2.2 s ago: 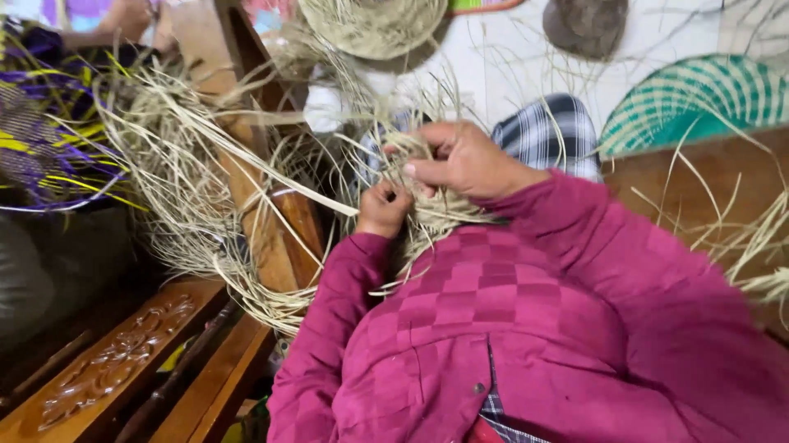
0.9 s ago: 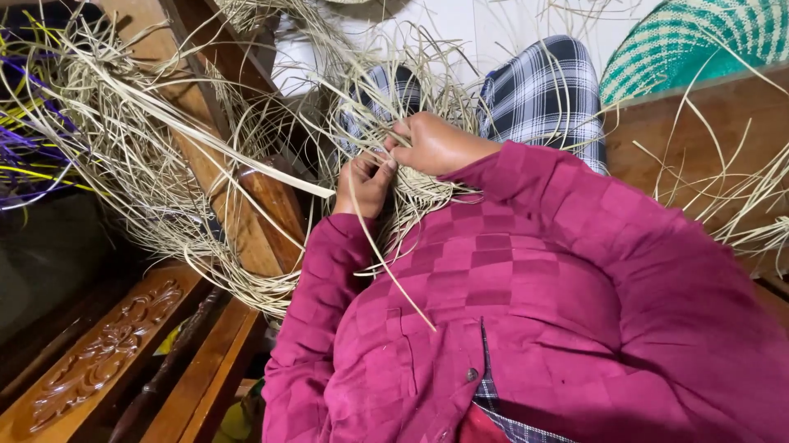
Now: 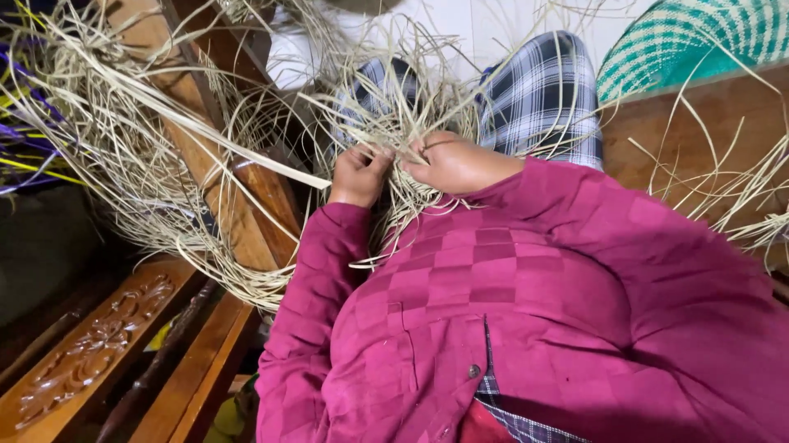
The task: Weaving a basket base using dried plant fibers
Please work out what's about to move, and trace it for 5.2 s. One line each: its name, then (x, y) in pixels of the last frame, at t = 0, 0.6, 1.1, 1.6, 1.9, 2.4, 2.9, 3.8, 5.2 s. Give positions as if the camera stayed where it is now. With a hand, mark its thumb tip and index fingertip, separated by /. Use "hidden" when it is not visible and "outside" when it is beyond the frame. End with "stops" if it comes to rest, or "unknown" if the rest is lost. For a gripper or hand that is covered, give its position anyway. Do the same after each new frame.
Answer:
right hand: (412, 173)/(429, 170) (400, 165)/(426, 192) (402, 178)/(412, 177) (408, 159)/(401, 156) (366, 138)/(369, 136) (383, 157)/(397, 147) (376, 174)/(381, 160) (402, 165)/(414, 180) (384, 157)/(399, 154)

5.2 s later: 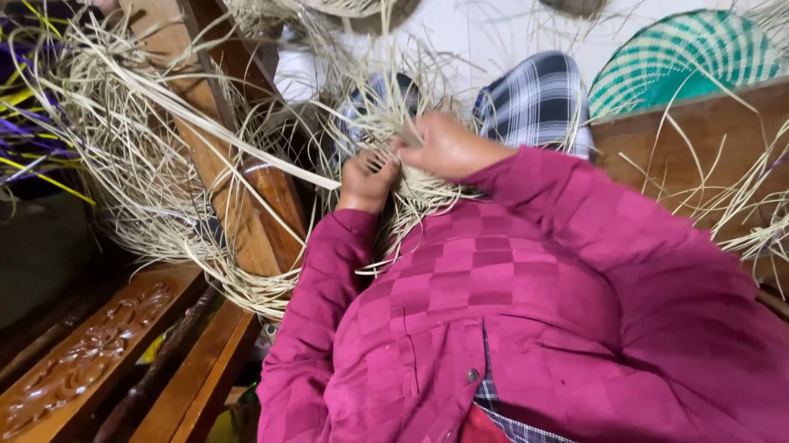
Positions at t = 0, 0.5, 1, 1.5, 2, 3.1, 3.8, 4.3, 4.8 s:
straw basket base with loose fiber ends: (414, 176) (413, 179) (409, 174) (411, 175) (412, 177) (397, 167) (401, 169) (412, 176) (410, 160)
right hand: (394, 163)/(408, 161) (395, 160)/(412, 168) (413, 169)/(431, 176) (411, 169)/(427, 192) (411, 162)/(411, 167) (393, 155)/(397, 148) (392, 165)/(398, 156) (588, 47)/outside (727, 76)/(724, 29)

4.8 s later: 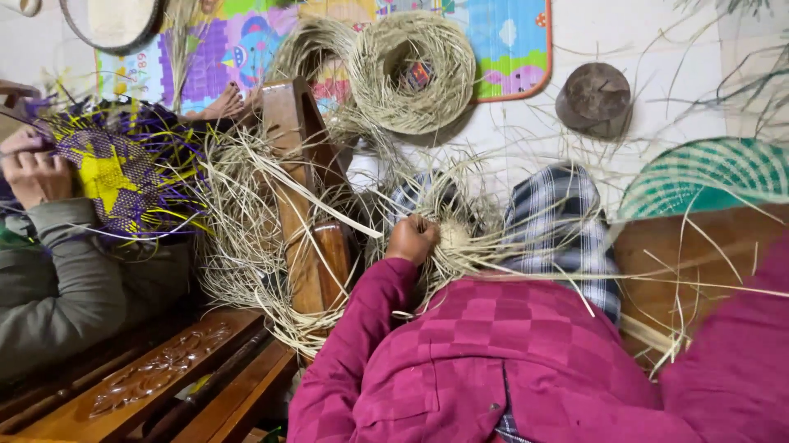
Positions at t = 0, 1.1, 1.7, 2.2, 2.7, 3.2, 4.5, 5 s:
left hand: (439, 230)/(436, 236) (431, 227)/(417, 228) (436, 221)/(430, 228) (436, 227)/(432, 229) (441, 226)/(439, 230) (441, 225)/(437, 229) (403, 198)/(400, 199) (441, 234)/(433, 234)
right hand: (696, 172)/(685, 140) (446, 256)/(454, 254) (451, 242)/(459, 240) (454, 216)/(447, 218) (440, 221)/(444, 220) (450, 233)/(454, 229) (453, 247)/(446, 237) (453, 251)/(446, 242)

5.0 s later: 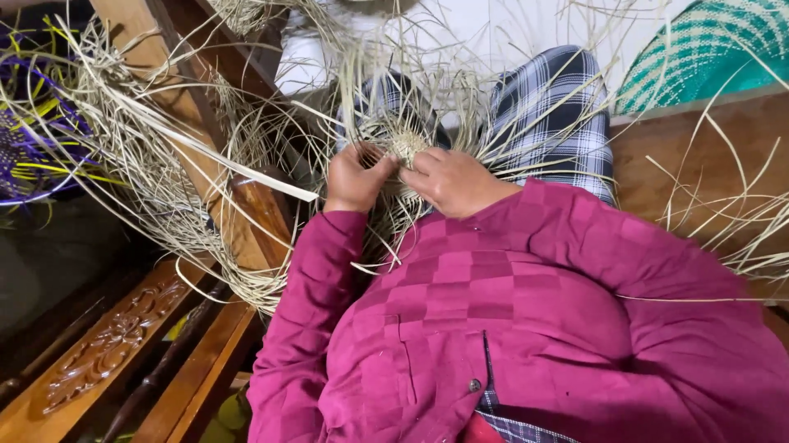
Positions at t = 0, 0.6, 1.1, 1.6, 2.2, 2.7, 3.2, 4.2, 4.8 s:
straw basket base with loose fiber ends: (404, 150) (406, 148) (407, 149) (407, 154) (411, 160) (412, 163) (412, 163) (414, 168) (410, 172)
left hand: (397, 160)/(387, 160) (389, 145)/(382, 144) (389, 151)/(377, 147) (393, 151)/(381, 151) (396, 150)/(373, 134) (398, 152)/(376, 136) (396, 152)/(379, 139) (400, 149)/(393, 148) (405, 154)/(394, 158)
right hand: (411, 182)/(403, 169) (411, 183)/(396, 169) (408, 188)/(400, 173) (416, 137)/(403, 131) (413, 140)/(394, 130) (412, 135)/(392, 136) (414, 135)/(405, 140) (388, 142)/(387, 139) (391, 161)/(393, 153)

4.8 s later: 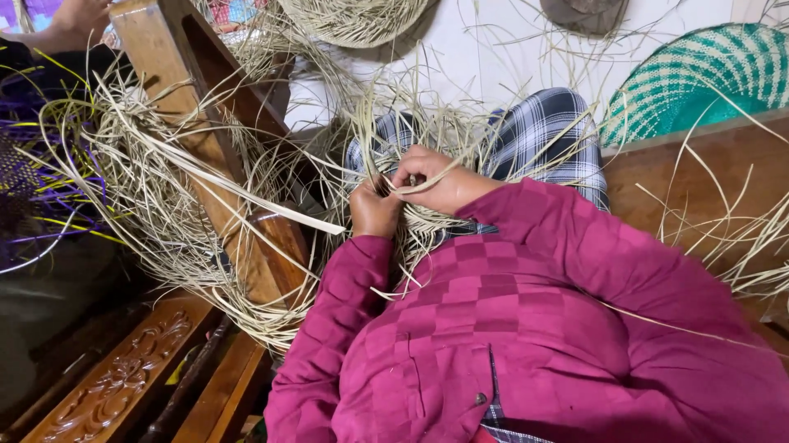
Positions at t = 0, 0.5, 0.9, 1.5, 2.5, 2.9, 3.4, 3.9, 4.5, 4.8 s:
straw basket base with loose fiber ends: (415, 204) (411, 203) (417, 193) (419, 190) (409, 192) (409, 193) (401, 199) stops
left hand: (410, 187)/(400, 191) (402, 192)/(392, 192) (400, 189)/(390, 187) (405, 180)/(400, 181) (387, 235)/(380, 229) (370, 199)/(363, 193) (368, 206)/(365, 212) (359, 207)/(360, 217) (370, 204)/(370, 210) (359, 214)/(358, 221)
right hand: (397, 194)/(399, 187) (361, 197)/(364, 203) (291, 421)/(236, 441) (421, 180)/(414, 171) (420, 185)/(412, 178) stops

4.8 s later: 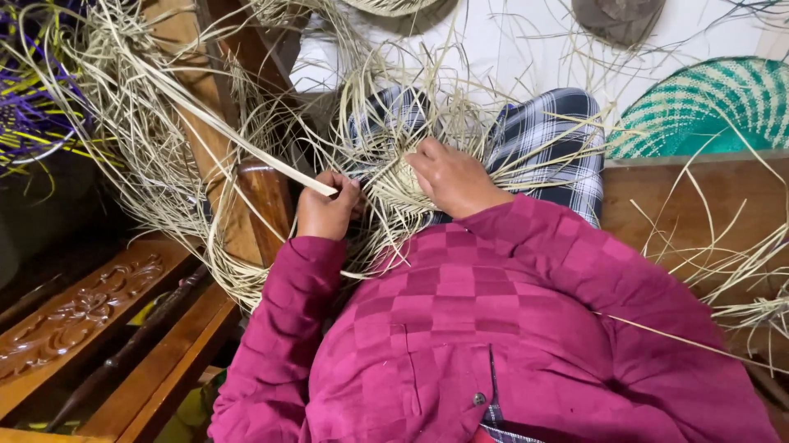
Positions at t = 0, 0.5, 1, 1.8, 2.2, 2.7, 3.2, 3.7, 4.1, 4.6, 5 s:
straw basket base with loose fiber ends: (399, 178) (401, 179) (405, 174) (410, 180) (409, 178) (418, 185) (414, 177) (414, 178) (413, 179) (415, 184) (420, 189)
left hand: (358, 184)/(356, 191) (163, 274)/(162, 277) (291, 287)/(279, 269) (381, 178)/(375, 188) (378, 176)/(376, 188) (397, 174)/(387, 181) (393, 164)/(396, 169) (395, 171)/(396, 172) (391, 168)/(392, 171) (397, 169)/(396, 169) (399, 170)/(400, 175)
right hand: (417, 163)/(414, 160) (422, 167)/(407, 154) (423, 167)/(409, 149) (427, 162)/(416, 156) (427, 165)/(416, 156) (430, 171)/(417, 161) (430, 173)/(416, 160) (426, 169)/(407, 161) (436, 161)/(411, 159) (415, 164)/(406, 161) (397, 162)/(399, 155)

